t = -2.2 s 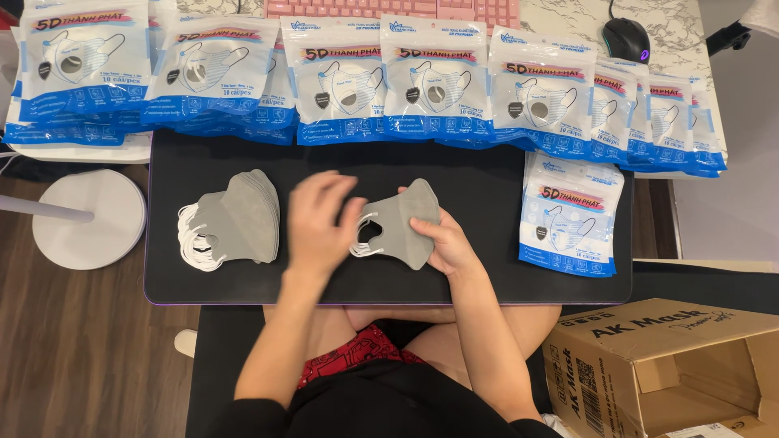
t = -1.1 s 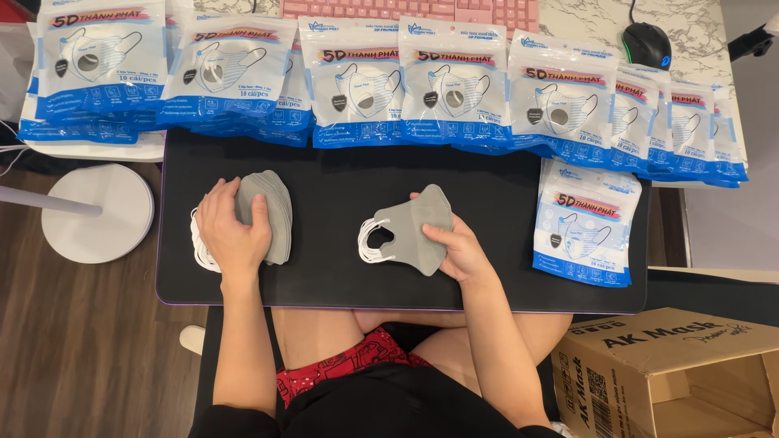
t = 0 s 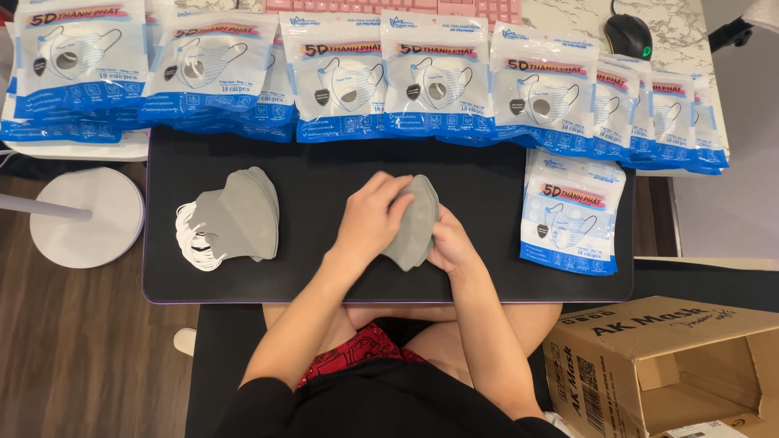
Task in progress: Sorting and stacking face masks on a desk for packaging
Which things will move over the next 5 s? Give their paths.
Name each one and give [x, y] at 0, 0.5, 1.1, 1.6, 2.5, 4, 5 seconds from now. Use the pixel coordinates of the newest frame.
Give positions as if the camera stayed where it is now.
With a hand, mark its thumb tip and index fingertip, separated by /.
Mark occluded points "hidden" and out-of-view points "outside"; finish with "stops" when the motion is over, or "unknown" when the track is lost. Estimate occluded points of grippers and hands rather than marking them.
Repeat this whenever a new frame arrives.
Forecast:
grey face mask: [234, 217] [234, 217] [234, 217] [234, 217] [234, 208] [410, 221] [398, 221]
left hand: [408, 193]/[410, 180] [415, 191]/[413, 178] [284, 177]/[277, 167] [237, 183]/[230, 174] [230, 184]/[225, 190] [413, 187]/[410, 183] [349, 183]/[342, 170]
right hand: [417, 217]/[409, 206] [414, 215]/[407, 203] [406, 218]/[400, 194] [407, 217]/[399, 193] [406, 218]/[400, 195] [426, 209]/[408, 198] [410, 219]/[402, 192]

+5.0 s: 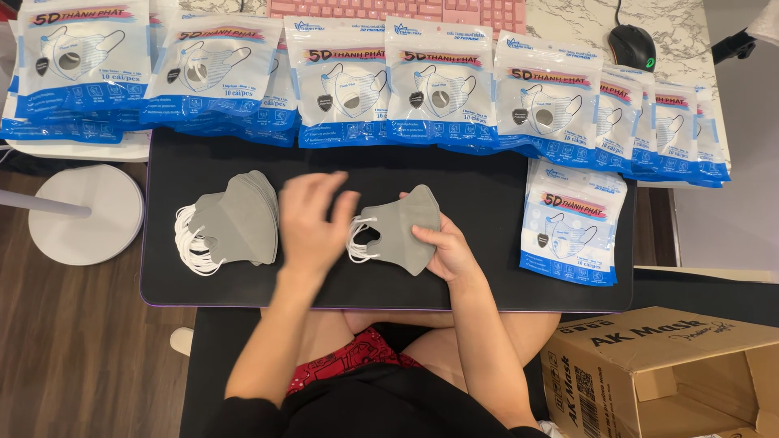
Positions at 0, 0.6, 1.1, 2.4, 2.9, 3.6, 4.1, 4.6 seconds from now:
grey face mask: [234, 221] [234, 221] [234, 221] [414, 230] [415, 227] [400, 231] stops
left hand: [350, 190]/[344, 178] [233, 191]/[232, 182] [230, 194]/[225, 180] [403, 211]/[400, 189] [406, 206]/[404, 192] [356, 195]/[348, 177] [235, 190]/[227, 183] [235, 190]/[227, 189]
right hand: [411, 227]/[404, 199] [409, 229]/[404, 204] [408, 226]/[403, 204] [416, 230]/[410, 211] [440, 202]/[412, 195] [411, 227]/[408, 207] stops

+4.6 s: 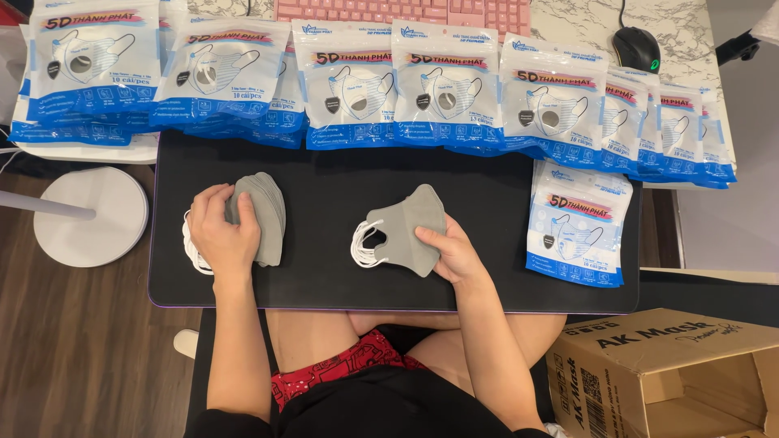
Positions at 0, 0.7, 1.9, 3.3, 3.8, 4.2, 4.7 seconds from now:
small stack of grey masks: [404, 232] [405, 233] [421, 234] [405, 232] [441, 218] [430, 235] [423, 244]
grey face mask: [252, 220] [254, 222] [424, 229] [412, 235] hidden hidden hidden
blue and white mask pouch: [578, 224] [578, 224] hidden [570, 235] [382, 238] [355, 233] [356, 234]
left hand: [242, 192]/[234, 191] [238, 196]/[234, 195] [416, 210]/[412, 194] [545, 237]/[549, 199] [355, 212]/[368, 211] [417, 274]/[400, 233] [396, 251]/[399, 246]
right hand: [416, 229]/[414, 211] [416, 230]/[414, 211] [427, 223]/[418, 211] [416, 230]/[417, 211] [410, 232]/[412, 219] [408, 236]/[407, 230] [411, 250]/[412, 241]

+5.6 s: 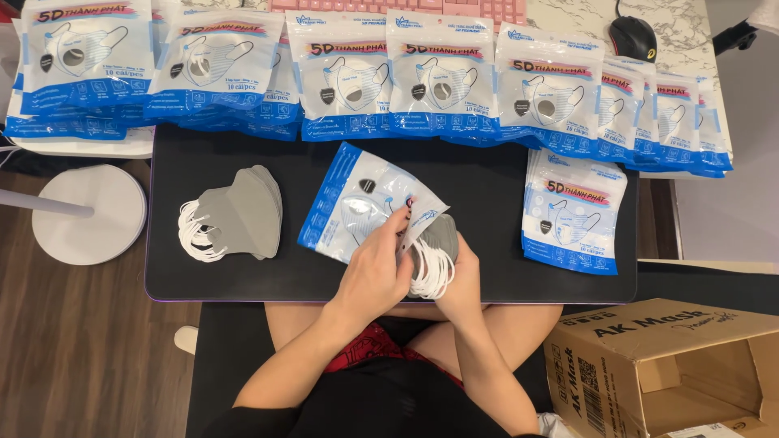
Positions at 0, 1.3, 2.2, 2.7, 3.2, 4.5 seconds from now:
blue and white mask pouch: [369, 209] [410, 238] [420, 250] [401, 297] [408, 285] [410, 289]
left hand: [404, 249]/[411, 211] [420, 290]/[431, 268] [423, 320]/[432, 271] [367, 285]/[366, 276] [358, 275]/[362, 280] [380, 277]/[394, 286]
right hand: [405, 254]/[423, 238] [411, 267]/[422, 264] [434, 269]/[443, 265] [445, 287]/[449, 276] [457, 279]/[464, 281] [443, 274]/[438, 283]

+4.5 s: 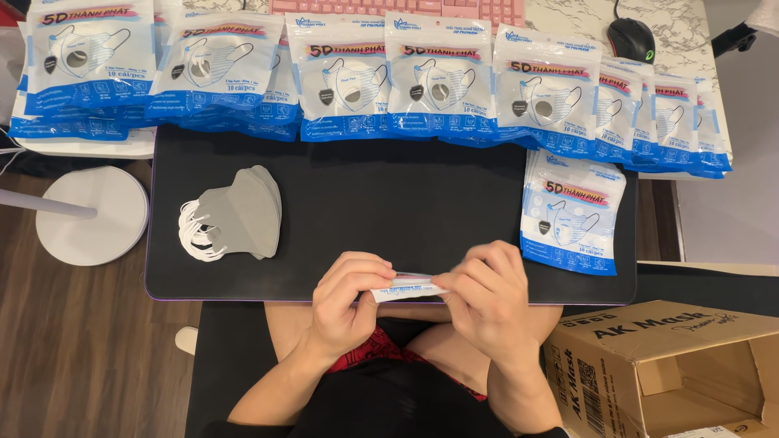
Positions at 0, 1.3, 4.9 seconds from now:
left hand: [377, 277]/[391, 286] [374, 301]/[387, 271] [232, 209]/[211, 182]
right hand: [441, 274]/[435, 282] [479, 290]/[484, 249] [751, 425]/[727, 431]

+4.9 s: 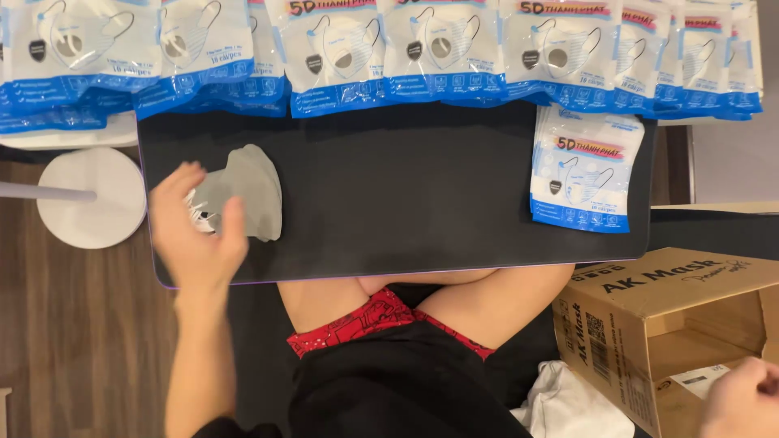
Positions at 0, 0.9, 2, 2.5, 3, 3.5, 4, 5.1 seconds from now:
thick bundle of grey masks: hidden hidden hidden [665, 341] [549, 282] [384, 197] [396, 210] [393, 195]
left hand: [224, 200]/[197, 173] [271, 166]/[243, 139] [270, 168]/[241, 141] [271, 168]/[242, 140] [271, 168]/[241, 142] [360, 240]/[318, 188] [419, 203]/[402, 172] [394, 219]/[372, 172]
right hand: [751, 367]/[726, 373] [626, 320]/[635, 304] [583, 209]/[609, 192] [634, 307]/[655, 285] unknown

